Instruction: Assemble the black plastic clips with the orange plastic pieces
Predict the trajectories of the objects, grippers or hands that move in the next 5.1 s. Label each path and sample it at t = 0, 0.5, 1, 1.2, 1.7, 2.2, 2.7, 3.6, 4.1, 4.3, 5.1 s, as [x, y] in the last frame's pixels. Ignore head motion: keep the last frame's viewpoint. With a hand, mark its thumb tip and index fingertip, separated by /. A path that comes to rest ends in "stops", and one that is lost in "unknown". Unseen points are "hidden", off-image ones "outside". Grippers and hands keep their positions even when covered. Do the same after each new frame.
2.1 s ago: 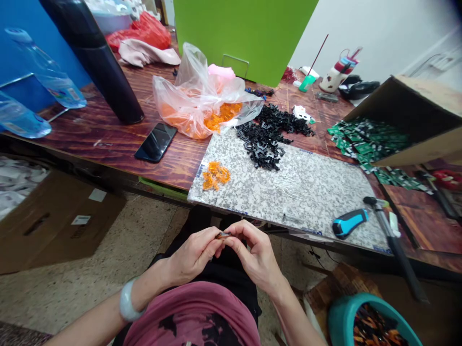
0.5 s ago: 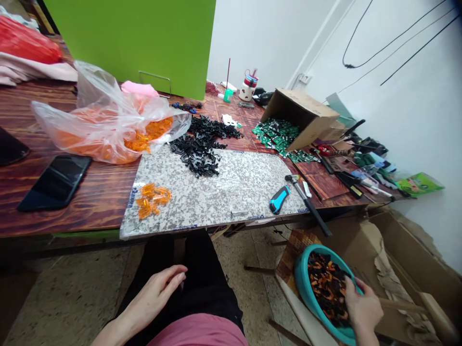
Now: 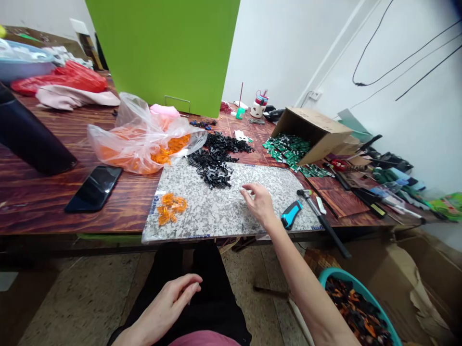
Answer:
black plastic clip: hidden [229, 184] [196, 239] [201, 253] [203, 264] [196, 253] [193, 251] [194, 243] [194, 244] [193, 244] [191, 247]
left hand: [198, 285]/[205, 283] [188, 274]/[198, 273] [182, 238]/[194, 227] [197, 254]/[207, 252] [206, 259]/[201, 271] [193, 253]/[194, 253] [195, 257]/[192, 253] [193, 247]/[197, 244] [191, 248]/[194, 245] [190, 247]/[194, 245] [189, 247]/[192, 249]
right hand: [243, 191]/[242, 190] [232, 186]/[229, 191] [206, 238]/[205, 251] [203, 256]/[210, 269] [226, 204]/[228, 212] [244, 192]/[243, 193] [245, 187]/[242, 189] [199, 255]/[192, 254] [195, 258]/[189, 260] stops

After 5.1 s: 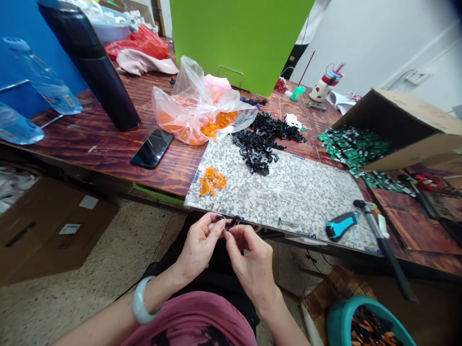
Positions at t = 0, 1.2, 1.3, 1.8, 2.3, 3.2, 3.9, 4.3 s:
black plastic clip: [229, 222] [224, 236] [224, 235] [228, 230] [225, 230] [226, 219] [225, 223] [226, 223]
left hand: [227, 222]/[228, 224] [227, 236]/[224, 247] [228, 235]/[224, 244] [228, 229]/[227, 232] [226, 229]/[226, 231] [223, 221]/[228, 221] [223, 223]/[228, 223] [223, 224]/[229, 227]
right hand: [230, 235]/[226, 235] [229, 242]/[235, 245] [230, 242]/[236, 245] [230, 236]/[234, 228] [224, 238]/[229, 228] [229, 230]/[225, 229] [226, 234]/[220, 236] [224, 233]/[219, 239]

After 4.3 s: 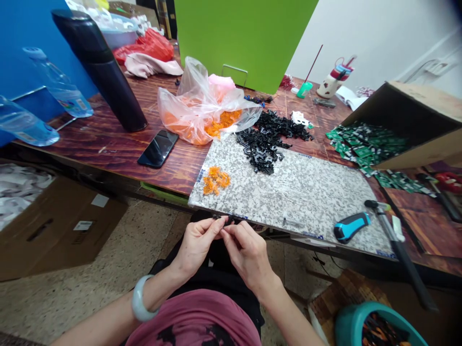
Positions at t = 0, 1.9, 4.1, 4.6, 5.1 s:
black plastic clip: [229, 222] [219, 246] hidden hidden [216, 239]
left hand: [226, 222]/[231, 226] [223, 242]/[224, 255] unknown
right hand: [227, 232]/[222, 237] [219, 252]/[222, 249] unknown

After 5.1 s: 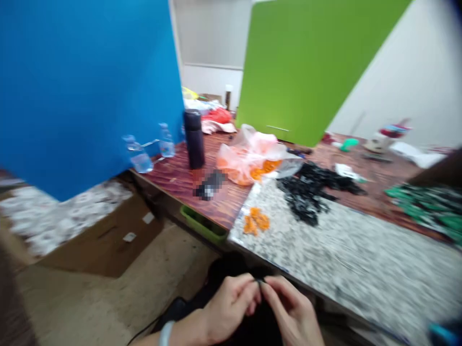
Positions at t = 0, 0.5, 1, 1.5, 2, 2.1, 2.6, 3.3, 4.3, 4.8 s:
black plastic clip: [259, 282] [259, 270] [259, 268] [260, 268] [256, 264] [256, 263] [257, 270] [257, 273] [260, 275] [262, 276]
orange plastic piece: hidden hidden [271, 221] [290, 244] [286, 248] [274, 260] [260, 267] [259, 269] [261, 279] [262, 280]
left hand: [262, 284]/[261, 309] [255, 268]/[254, 287] [256, 267]/[258, 283] [258, 268]/[259, 284] [258, 271]/[258, 281] [259, 272]/[258, 280] [259, 275]/[259, 290] [256, 277]/[258, 294] [257, 283]/[256, 300] [258, 285]/[258, 300]
right hand: [268, 285]/[262, 284] [298, 220]/[293, 218] [273, 217]/[271, 219] [301, 247]/[297, 243] [292, 250]/[290, 250] [285, 259]/[282, 258] [271, 273]/[265, 269] [268, 276]/[265, 272] [267, 280]/[261, 275] [269, 282]/[263, 278]

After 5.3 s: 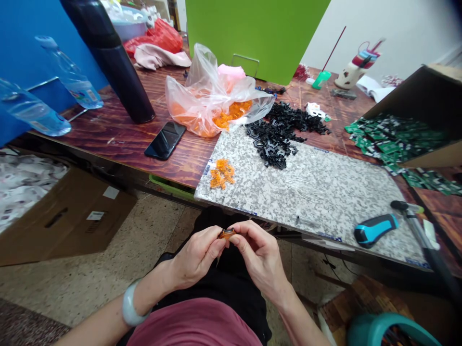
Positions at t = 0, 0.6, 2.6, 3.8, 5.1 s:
black plastic clip: [227, 231] [228, 232] [225, 207] [225, 208] [243, 244]
orange plastic piece: [227, 235] [228, 236] [228, 209] [228, 209] [239, 244]
small mallet with black handle: [432, 256] [432, 256] [381, 230] [302, 262] hidden
left hand: [223, 240]/[224, 254] [224, 238]/[222, 252] [224, 209]/[224, 220] [225, 209]/[225, 219] [232, 252]/[248, 250]
right hand: [233, 236]/[226, 236] [232, 240]/[228, 231] [379, 221]/[367, 222] [286, 239]/[275, 224] unknown

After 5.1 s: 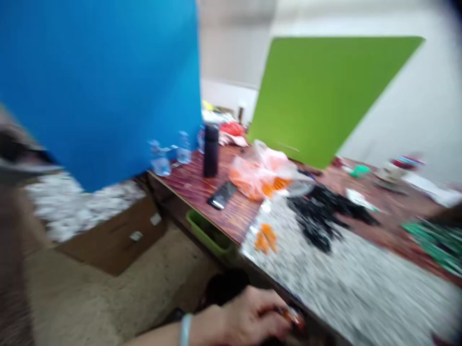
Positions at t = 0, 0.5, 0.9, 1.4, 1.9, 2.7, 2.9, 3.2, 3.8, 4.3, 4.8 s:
black plastic clip: hidden hidden hidden hidden hidden hidden [312, 232] [308, 224] [310, 233] [293, 253] [287, 257]

